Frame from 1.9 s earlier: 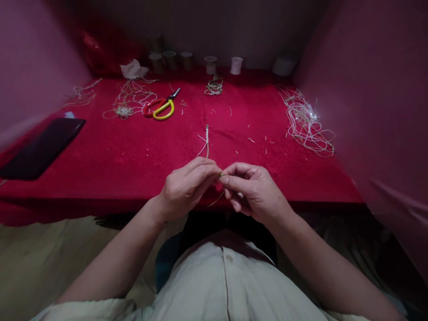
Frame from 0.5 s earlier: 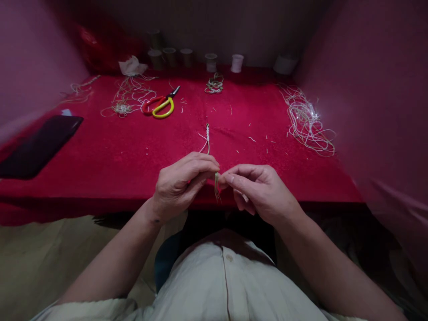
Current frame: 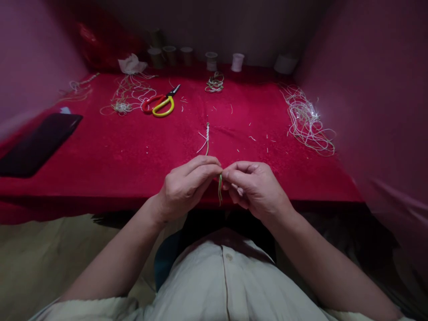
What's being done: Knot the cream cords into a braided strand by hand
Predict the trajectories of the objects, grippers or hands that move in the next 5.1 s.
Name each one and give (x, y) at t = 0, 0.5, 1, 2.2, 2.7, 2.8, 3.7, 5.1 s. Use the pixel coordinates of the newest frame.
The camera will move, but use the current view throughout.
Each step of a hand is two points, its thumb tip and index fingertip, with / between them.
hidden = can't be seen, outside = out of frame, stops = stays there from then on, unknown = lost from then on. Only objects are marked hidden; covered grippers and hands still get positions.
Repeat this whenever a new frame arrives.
left hand: (213, 176)/(223, 174) (215, 177)/(225, 175) (215, 177)/(224, 176) (215, 177)/(225, 175) (212, 173)/(220, 170) (208, 168)/(216, 165) (210, 171)/(219, 168) (215, 172)/(224, 171)
right hand: (223, 176)/(224, 185) (223, 176)/(223, 183) (223, 176)/(224, 183) (223, 177)/(228, 183) (221, 184)/(222, 189) (227, 186)/(227, 193) (232, 169)/(232, 170) (222, 170)/(222, 178)

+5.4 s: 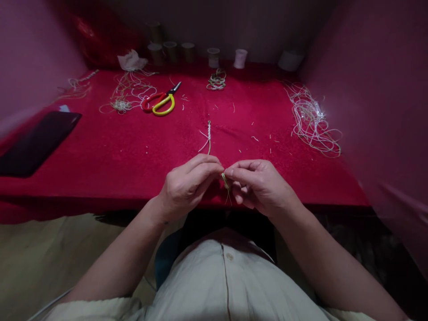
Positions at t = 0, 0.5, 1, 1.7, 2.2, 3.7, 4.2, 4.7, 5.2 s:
cream braided cord strand: (223, 176) (223, 177) (223, 176) (222, 177) (223, 175) (215, 165) (206, 152) (207, 147) (224, 134)
left hand: (215, 175)/(225, 173) (216, 176)/(226, 174) (217, 177)/(226, 175) (215, 176)/(222, 173) (215, 176)/(223, 173) (209, 167)/(216, 167) (205, 160)/(205, 160) (204, 155)/(204, 154) (222, 142)/(228, 139)
right hand: (224, 175)/(227, 183) (224, 177)/(228, 182) (226, 181)/(226, 180) (234, 224)/(227, 220) (225, 173)/(226, 186) (261, 153)/(253, 147) (257, 159)/(254, 156) (241, 173)/(233, 173) (230, 148)/(219, 144)

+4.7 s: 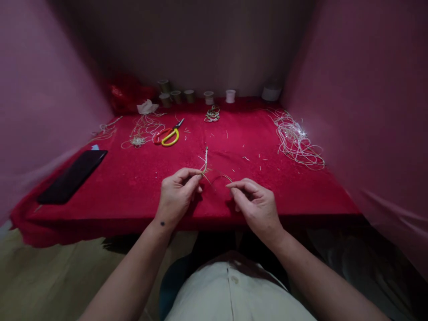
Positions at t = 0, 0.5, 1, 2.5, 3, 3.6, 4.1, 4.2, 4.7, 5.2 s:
cream braided cord strand: (204, 170) (217, 159) (220, 158) (193, 140) (196, 141) (197, 144) (197, 141) (197, 143) (198, 153) (199, 160)
left hand: (202, 176)/(203, 175) (216, 165)/(220, 162) (217, 165)/(219, 148) (187, 128)/(186, 125) (183, 128)/(182, 123) (183, 128)/(180, 128) (194, 138)/(195, 138) (194, 138)/(197, 137) (196, 149)/(198, 154) (191, 153)/(192, 156)
right hand: (233, 190)/(226, 190) (221, 170)/(213, 167) (221, 158)/(219, 163) (193, 140)/(198, 146) (196, 143)/(201, 148) (196, 143)/(201, 149) (198, 142)/(202, 147) (198, 143)/(202, 148) (198, 153)/(201, 155) (201, 160)/(205, 161)

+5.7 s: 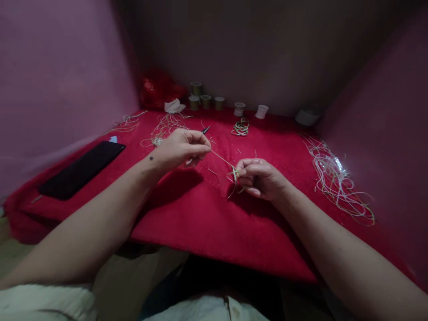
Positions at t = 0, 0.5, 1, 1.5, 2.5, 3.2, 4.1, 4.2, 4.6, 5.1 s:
left hand: (210, 151)/(209, 153) (209, 146)/(203, 153) (217, 153)/(217, 151) (228, 167)/(227, 170) (227, 169)/(227, 172) (228, 167)/(227, 168) (232, 164)/(232, 165) (232, 165)/(231, 166) (228, 162)/(228, 166) (228, 162)/(229, 166)
right hand: (239, 175)/(241, 176) (248, 168)/(251, 168) (246, 166)/(246, 164) (242, 167)/(243, 167) (238, 169)/(238, 168) (237, 169)/(237, 169) (231, 171)/(231, 172) (229, 173)/(230, 175) (229, 175)/(231, 175) (227, 176)/(233, 178)

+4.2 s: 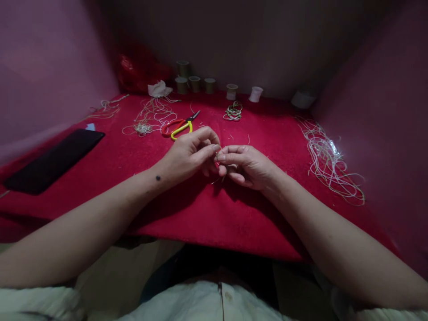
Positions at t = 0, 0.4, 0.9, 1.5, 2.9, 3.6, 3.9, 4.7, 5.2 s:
cream braided cord strand: (217, 160) (216, 161) (215, 160) (216, 160) (223, 151) (224, 150) (224, 150) (218, 159) (217, 160)
left hand: (220, 150)/(219, 151) (217, 147)/(217, 151) (217, 147)/(218, 151) (218, 149)/(218, 152) (190, 143)/(186, 148) (177, 130)/(174, 132) (178, 131)/(177, 134) (216, 156)/(220, 156) (215, 152)/(216, 157)
right hand: (218, 158)/(220, 161) (218, 161)/(220, 162) (216, 162)/(222, 164) (214, 159)/(220, 165) (227, 149)/(230, 151) (227, 148)/(229, 150) (225, 149)/(229, 152) (217, 157)/(219, 162) (216, 158)/(220, 161)

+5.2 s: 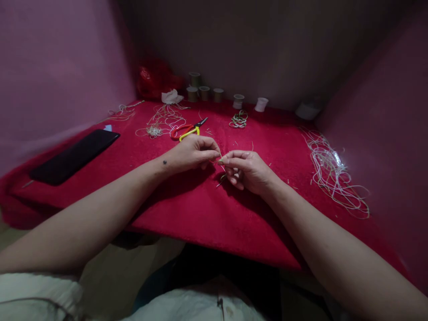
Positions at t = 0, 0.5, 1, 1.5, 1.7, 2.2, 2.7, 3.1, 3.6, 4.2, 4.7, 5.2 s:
left hand: (220, 156)/(220, 160) (217, 154)/(220, 152) (217, 152)/(218, 154) (219, 152)/(221, 154) (220, 154)/(222, 156) (220, 160)/(218, 162) (220, 159)/(219, 160) (219, 161)/(219, 162) (223, 165)/(223, 172) (228, 161)/(224, 163) (208, 141)/(205, 134) (223, 155)/(220, 164)
right hand: (221, 160)/(224, 164) (221, 162)/(226, 165) (223, 159)/(230, 165) (221, 162)/(226, 166) (221, 163)/(224, 167) (220, 164)/(226, 170) (221, 165)/(225, 168) (224, 160)/(228, 163) (228, 154)/(229, 155) (225, 161)/(227, 161) (223, 164)/(226, 163) (222, 163)/(224, 166)

